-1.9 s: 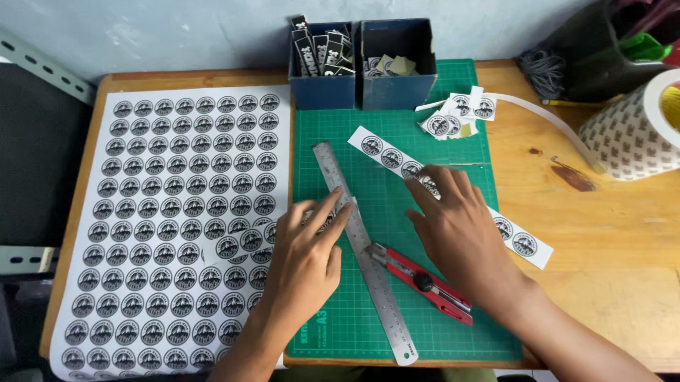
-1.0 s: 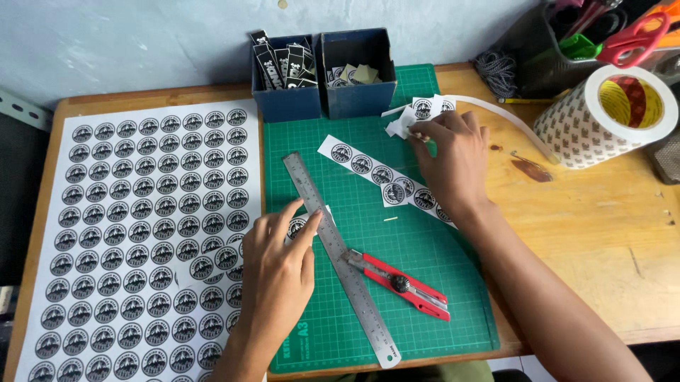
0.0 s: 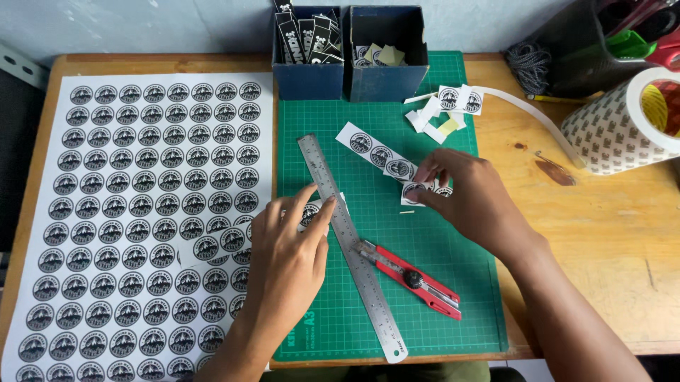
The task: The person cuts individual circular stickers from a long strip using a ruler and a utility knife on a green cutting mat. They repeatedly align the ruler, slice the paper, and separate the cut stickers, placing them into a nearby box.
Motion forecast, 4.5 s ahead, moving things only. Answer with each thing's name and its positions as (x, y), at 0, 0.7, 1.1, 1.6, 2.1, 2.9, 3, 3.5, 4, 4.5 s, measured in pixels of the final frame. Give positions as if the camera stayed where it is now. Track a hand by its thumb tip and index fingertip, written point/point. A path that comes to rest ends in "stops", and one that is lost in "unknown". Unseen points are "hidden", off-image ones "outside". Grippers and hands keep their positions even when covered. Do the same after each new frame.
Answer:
red utility knife: (411, 278) (411, 278) (411, 278) (411, 278) (411, 278) (411, 278) (411, 278) (411, 278) (412, 270) (396, 224)
short strip of round stickers: (263, 230) (262, 231) (262, 232) (265, 231) (264, 232) (267, 230) (267, 230) (264, 232) (270, 230) (279, 232)
square-cut logo sticker: (413, 193) (414, 104) hidden hidden hidden hidden hidden hidden hidden hidden
square-cut logo sticker: (398, 169) (398, 169) (398, 169) (399, 174) (402, 36) hidden hidden hidden hidden hidden
left hand: (318, 232)/(331, 198) (320, 231)/(331, 199) (320, 233)/(331, 202) (319, 232)/(331, 201) (319, 232)/(331, 203) (324, 229)/(336, 203) (325, 228)/(336, 204) (321, 231)/(332, 202) (311, 236)/(328, 203) (318, 215)/(311, 191)
right hand: (407, 196)/(419, 186) (429, 106)/(427, 108) (405, 149)/(408, 139) (405, 171)/(409, 168) (429, 53)/(426, 45) (470, 112)/(473, 84) (470, 112)/(474, 87) (462, 114)/(466, 105) (386, 247)/(393, 227) (382, 241)/(389, 217)

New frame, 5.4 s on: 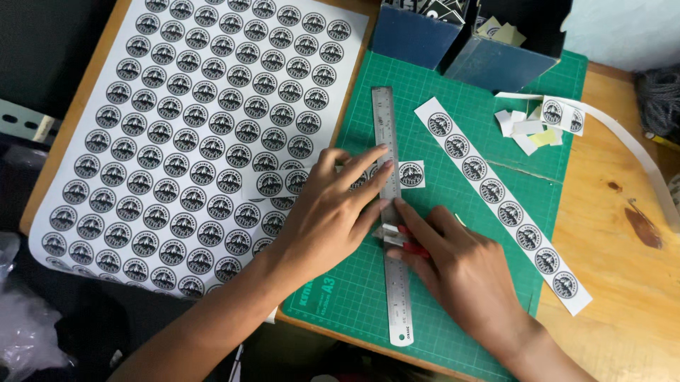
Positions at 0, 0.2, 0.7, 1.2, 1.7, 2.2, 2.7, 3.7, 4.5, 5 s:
left hand: (382, 201)/(391, 165) (392, 206)/(392, 160) (392, 211)/(391, 151) (385, 235)/(391, 151) (384, 238)/(389, 151) (383, 245)/(390, 153) (384, 240)/(390, 158) (382, 240)/(392, 158) (383, 239)/(392, 155) (385, 236)/(393, 155)

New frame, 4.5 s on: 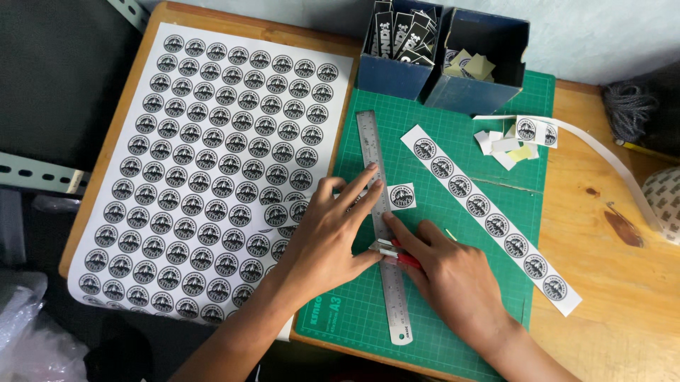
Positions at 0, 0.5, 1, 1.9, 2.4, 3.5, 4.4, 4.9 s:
red utility knife: (416, 261) (417, 261) (418, 259) (444, 216) (419, 223) (408, 237) (444, 279) (444, 279)
short strip of round stickers: (336, 205) (336, 205) (336, 205) (338, 206) (339, 205) (322, 207) stops
square-cut logo sticker: hidden hidden hidden hidden hidden (401, 196) (414, 207) (401, 217)
left hand: (381, 256)/(381, 182) (383, 254)/(382, 181) (382, 254)/(381, 182) (397, 255)/(382, 181) (399, 254)/(382, 183) (397, 252)/(379, 183) (383, 239)/(379, 195) (395, 229)/(392, 207)
right hand: (398, 259)/(387, 214) (396, 259)/(387, 214) (397, 257)/(387, 213) (429, 232)/(436, 184) (417, 239)/(417, 191) (414, 270)/(405, 213) (415, 220)/(418, 179) (400, 229)/(399, 205)

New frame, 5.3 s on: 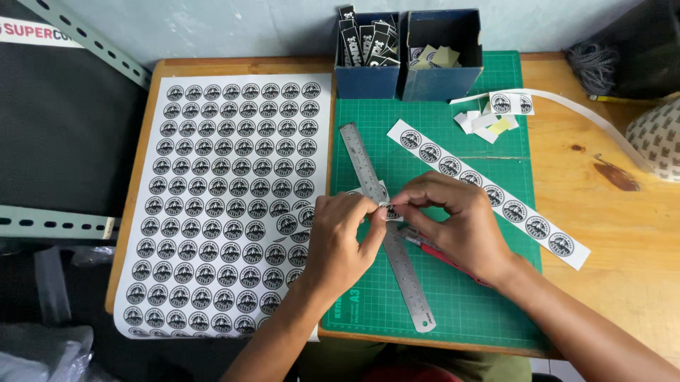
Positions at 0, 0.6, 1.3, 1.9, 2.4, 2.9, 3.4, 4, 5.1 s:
steel ruler: (387, 226) (387, 226) (387, 226) (385, 226) (381, 226) (376, 220) (375, 217) stops
red utility knife: (446, 258) (446, 258) (449, 249) (424, 252) (426, 256) (422, 254) (426, 258) (425, 258) (410, 204)
short strip of round stickers: (324, 209) (324, 210) (328, 212) (327, 209) (337, 208) stops
square-cut logo sticker: (392, 212) (433, 133) hidden hidden hidden hidden hidden hidden hidden
left hand: (386, 210)/(379, 219) (376, 206)/(374, 211) (358, 207)/(359, 189) (352, 196)/(336, 161) (348, 198)/(354, 168) (362, 201)/(368, 175) (374, 207)/(368, 173) (372, 209)/(370, 179) (389, 237)/(367, 205)
right hand: (397, 209)/(394, 200) (440, 135)/(447, 115) (426, 269)/(439, 241) (393, 266)/(383, 220) (393, 264)/(379, 222) (390, 261)/(377, 217) (396, 260)/(381, 220) (395, 261)/(379, 219) (415, 218)/(401, 178)

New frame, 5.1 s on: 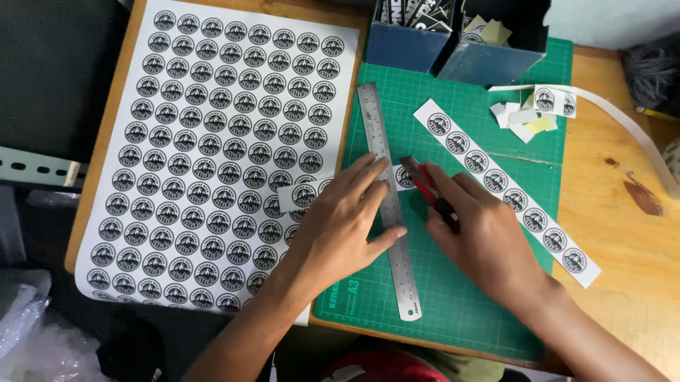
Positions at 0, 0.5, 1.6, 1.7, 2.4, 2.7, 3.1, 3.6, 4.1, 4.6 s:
red utility knife: (431, 195) (410, 195) (444, 240) (443, 243) (454, 251) stops
short strip of round stickers: (348, 188) (348, 187) (336, 188) (335, 188) (336, 185) (335, 186) (335, 188) (333, 186) (333, 188) (326, 190)
square-cut logo sticker: hidden hidden (408, 177) (408, 177) (410, 177) (406, 179) (404, 173) (397, 171) (434, 140) (400, 184)
left hand: (404, 228)/(386, 190) (404, 229)/(389, 185) (404, 226)/(386, 195) (402, 227)/(383, 197) (403, 232)/(389, 192) (403, 232)/(391, 192) (409, 230)/(392, 193) (405, 230)/(392, 192) (404, 231)/(389, 192) (398, 195)/(385, 186)
right hand: (435, 211)/(427, 165) (424, 218)/(413, 168) (442, 259)/(432, 216) (429, 257)/(431, 218) (411, 199)/(404, 139) (409, 194)/(406, 134) (406, 169)/(409, 121) (401, 174)/(400, 121) (444, 145)/(443, 133) (413, 185)/(411, 169)

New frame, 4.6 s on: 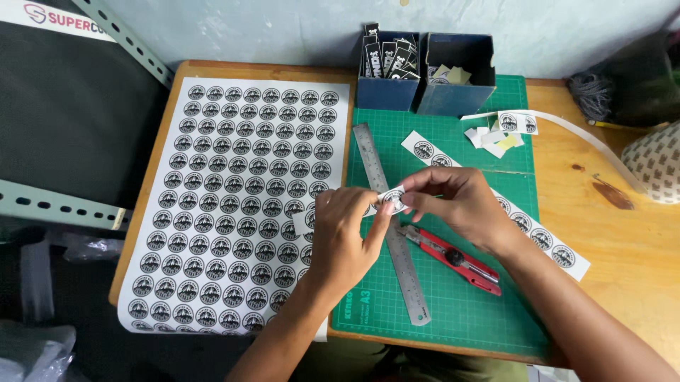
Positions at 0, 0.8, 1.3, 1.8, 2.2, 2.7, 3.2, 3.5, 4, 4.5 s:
red utility knife: (452, 257) (452, 257) (452, 257) (452, 257) (452, 257) (452, 257) (444, 246) (442, 223) (420, 262) (425, 238)
short strip of round stickers: (335, 212) (335, 212) (335, 212) (335, 212) (335, 212) (335, 212) (337, 214) (337, 213) (351, 210) (350, 208)
square-cut logo sticker: (394, 201) (390, 190) (390, 184) (413, 154) (419, 149) (456, 60) (451, 75) stops
left hand: (394, 210)/(382, 204) (382, 200)/(377, 205) (382, 199)/(379, 205) (393, 205)/(387, 206) (393, 206)/(387, 207) (385, 208)/(382, 207) (374, 211)/(373, 197) (373, 209)/(376, 206) (375, 205)/(376, 189) (383, 215)/(377, 200)
right hand: (407, 203)/(403, 189) (409, 203)/(403, 197) (411, 201)/(405, 200) (434, 175)/(428, 175) (436, 169)/(432, 171) (477, 77)/(468, 85) (440, 258)/(448, 244) (438, 239)/(433, 214) (406, 269)/(393, 229) (409, 243)/(396, 202)

